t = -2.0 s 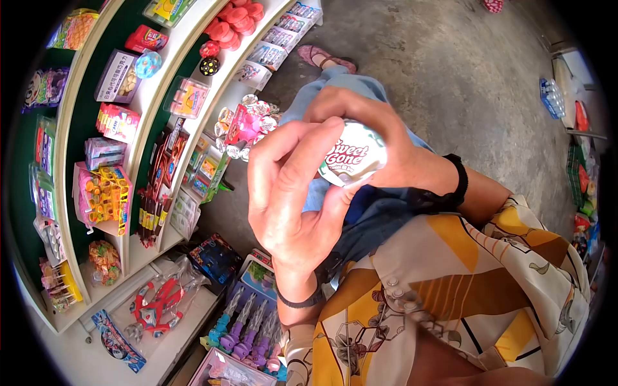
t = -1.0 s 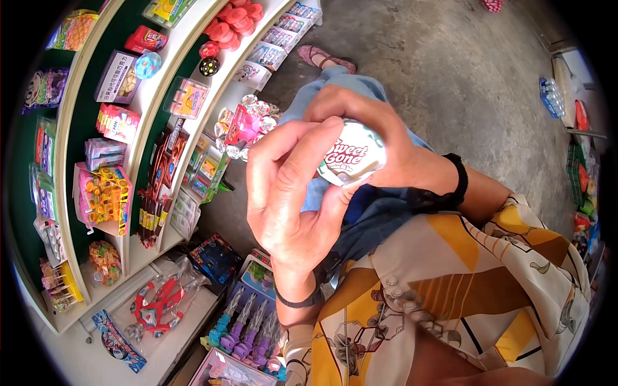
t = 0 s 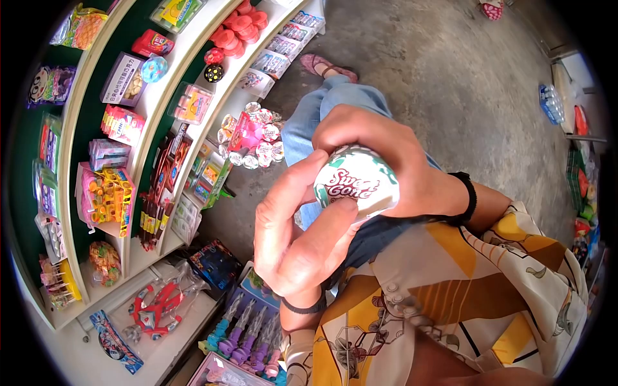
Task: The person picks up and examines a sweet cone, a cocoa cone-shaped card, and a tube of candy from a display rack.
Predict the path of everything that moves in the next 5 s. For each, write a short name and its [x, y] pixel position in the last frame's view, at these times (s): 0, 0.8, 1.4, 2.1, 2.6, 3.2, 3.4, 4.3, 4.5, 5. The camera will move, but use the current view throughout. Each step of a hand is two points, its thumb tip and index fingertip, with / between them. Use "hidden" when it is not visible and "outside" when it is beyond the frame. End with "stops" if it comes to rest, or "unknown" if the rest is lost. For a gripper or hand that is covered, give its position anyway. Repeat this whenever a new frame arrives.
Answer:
green and white wrapped Sweet Cone: [356, 181] [362, 193] [359, 186] [355, 164] [350, 156] [351, 159] [349, 161] [330, 153] [321, 151] [316, 132]
left hand: [367, 199]/[346, 194] [370, 217]/[334, 213] [369, 211]/[328, 208] [363, 191]/[313, 181] [354, 179]/[312, 168] [360, 182]/[314, 172] [361, 184]/[310, 176] [330, 168]/[293, 147] [309, 160]/[283, 146] [331, 151]/[320, 143]
right hand: [323, 191]/[323, 151] [326, 204]/[327, 161] [325, 200]/[320, 156] [321, 192]/[318, 140] [315, 175]/[316, 131] [319, 178]/[318, 134] [318, 179]/[318, 136] [326, 150]/[315, 130] [322, 155]/[308, 130] [314, 153]/[308, 119]

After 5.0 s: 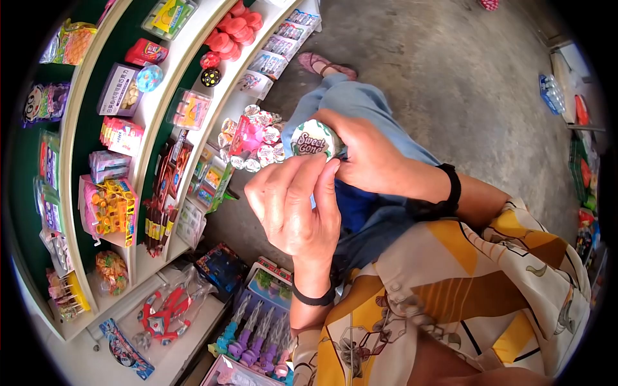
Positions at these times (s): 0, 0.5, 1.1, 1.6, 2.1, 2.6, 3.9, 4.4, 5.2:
green and white wrapped Sweet Cone: [316, 141] [306, 141] [323, 142] [325, 140] [329, 139] [326, 141] [306, 157] [302, 159] [300, 150]
left hand: [332, 160]/[321, 154] [312, 162]/[300, 157] [322, 159]/[311, 158] [319, 157]/[312, 156] [318, 156]/[315, 156] [320, 153]/[311, 151] [272, 157]/[265, 153] [268, 164]/[257, 159] [277, 157]/[271, 136]
right hand: [315, 160]/[308, 127] [315, 168]/[304, 125] [329, 160]/[319, 130] [329, 159]/[320, 125] [332, 161]/[328, 122] [327, 163]/[321, 127] [339, 166]/[314, 154] [343, 173]/[313, 150] [340, 171]/[313, 135]

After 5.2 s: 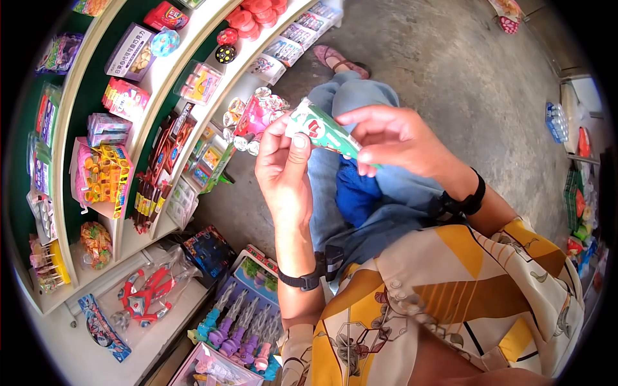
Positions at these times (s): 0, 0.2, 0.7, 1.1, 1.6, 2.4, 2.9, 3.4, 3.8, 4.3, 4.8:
green and white wrapped Sweet Cone: [324, 131] [330, 134] [324, 136] [305, 128] [212, 106] [235, 90] [241, 88] hidden hidden hidden hidden
red Cocoa cone display card: [248, 115] [248, 115] [248, 115] [248, 115] [248, 115] [248, 115] [248, 115] [238, 108] [238, 113] [345, 103] [410, 112]
left hand: [301, 134]/[295, 113] [305, 138]/[300, 111] [313, 139]/[306, 108] [308, 136]/[278, 114] [212, 110]/[202, 118] [239, 97]/[228, 85] [241, 97]/[235, 84] [226, 101]/[226, 92] [226, 122]/[225, 122] [301, 102]/[295, 99] [353, 91]/[350, 76]
right hand: [363, 159]/[338, 118] [366, 156]/[337, 112] [356, 168]/[336, 106] [353, 137]/[344, 93] [355, 101]/[349, 90] [352, 79]/[342, 73] [351, 79]/[341, 75] [348, 89]/[340, 86] [351, 100]/[345, 96] [408, 81]/[376, 75] [444, 124]/[420, 114]

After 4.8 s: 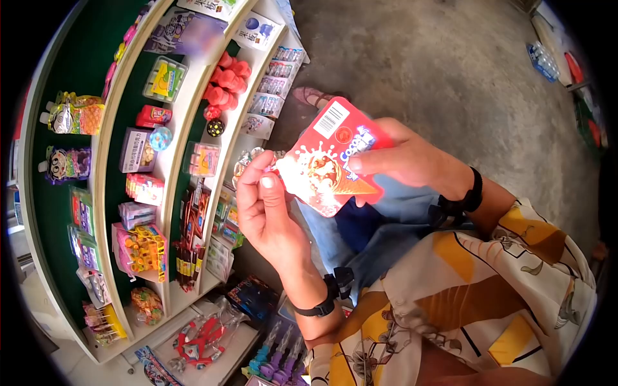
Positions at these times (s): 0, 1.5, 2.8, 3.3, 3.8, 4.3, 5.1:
red Cocoa cone display card: [331, 157] [325, 166] stops
left hand: [264, 174]/[267, 157] [250, 183]/[251, 167] [250, 184]/[251, 167] [250, 186]/[250, 168] stops
right hand: [351, 161]/[336, 158] [343, 177]/[328, 175] [345, 177]/[325, 166] [343, 178]/[327, 170] [345, 180]/[327, 172] stops

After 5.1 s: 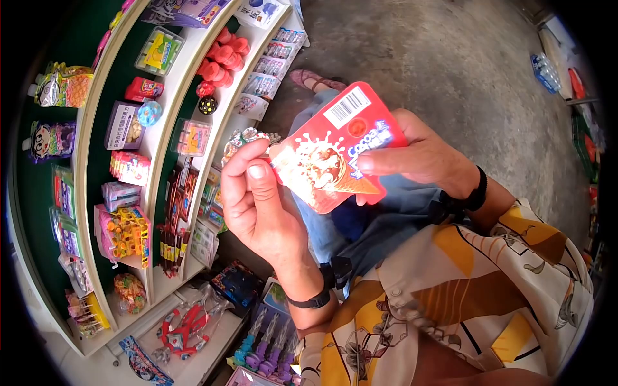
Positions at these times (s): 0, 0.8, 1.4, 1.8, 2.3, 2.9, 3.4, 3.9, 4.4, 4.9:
red Cocoa cone display card: [336, 149] [336, 147] [337, 148] [337, 149] [338, 152] [328, 121] [261, 52] [240, 63] [254, 55] [265, 61]
left hand: [252, 163]/[256, 146] [252, 161]/[256, 144] [252, 163]/[257, 146] [254, 164]/[258, 145] [252, 169]/[257, 151] [257, 163]/[259, 151] [307, 171]/[305, 169] stops
right hand: [362, 164]/[339, 154] [364, 162]/[339, 154] [364, 164]/[339, 155] [363, 163]/[340, 156] [363, 168]/[340, 158] [364, 145]/[333, 125] [313, 71]/[273, 64] [279, 75]/[253, 77] [296, 70]/[269, 64] [301, 74]/[283, 80]

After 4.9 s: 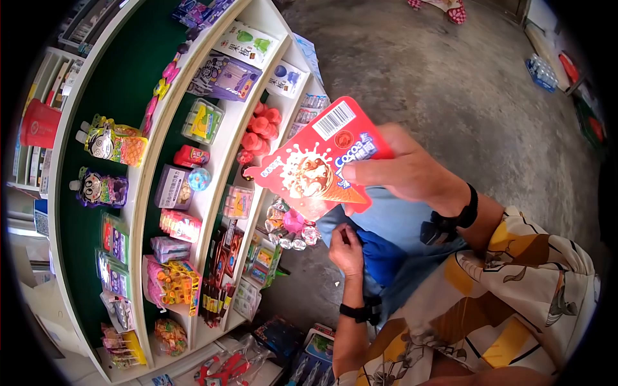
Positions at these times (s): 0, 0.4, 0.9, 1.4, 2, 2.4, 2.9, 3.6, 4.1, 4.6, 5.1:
red Cocoa cone display card: [323, 162] [323, 160] [319, 161] [321, 166] [323, 173] [325, 173] [323, 175] [325, 175] [329, 190] stops
right hand: [349, 172]/[336, 174] [346, 172]/[330, 167] [343, 170]/[333, 171] [342, 174]/[326, 170] [345, 180]/[332, 177] [347, 180]/[333, 177] [346, 182]/[332, 178] [349, 183]/[333, 179] [354, 201]/[334, 190] stops

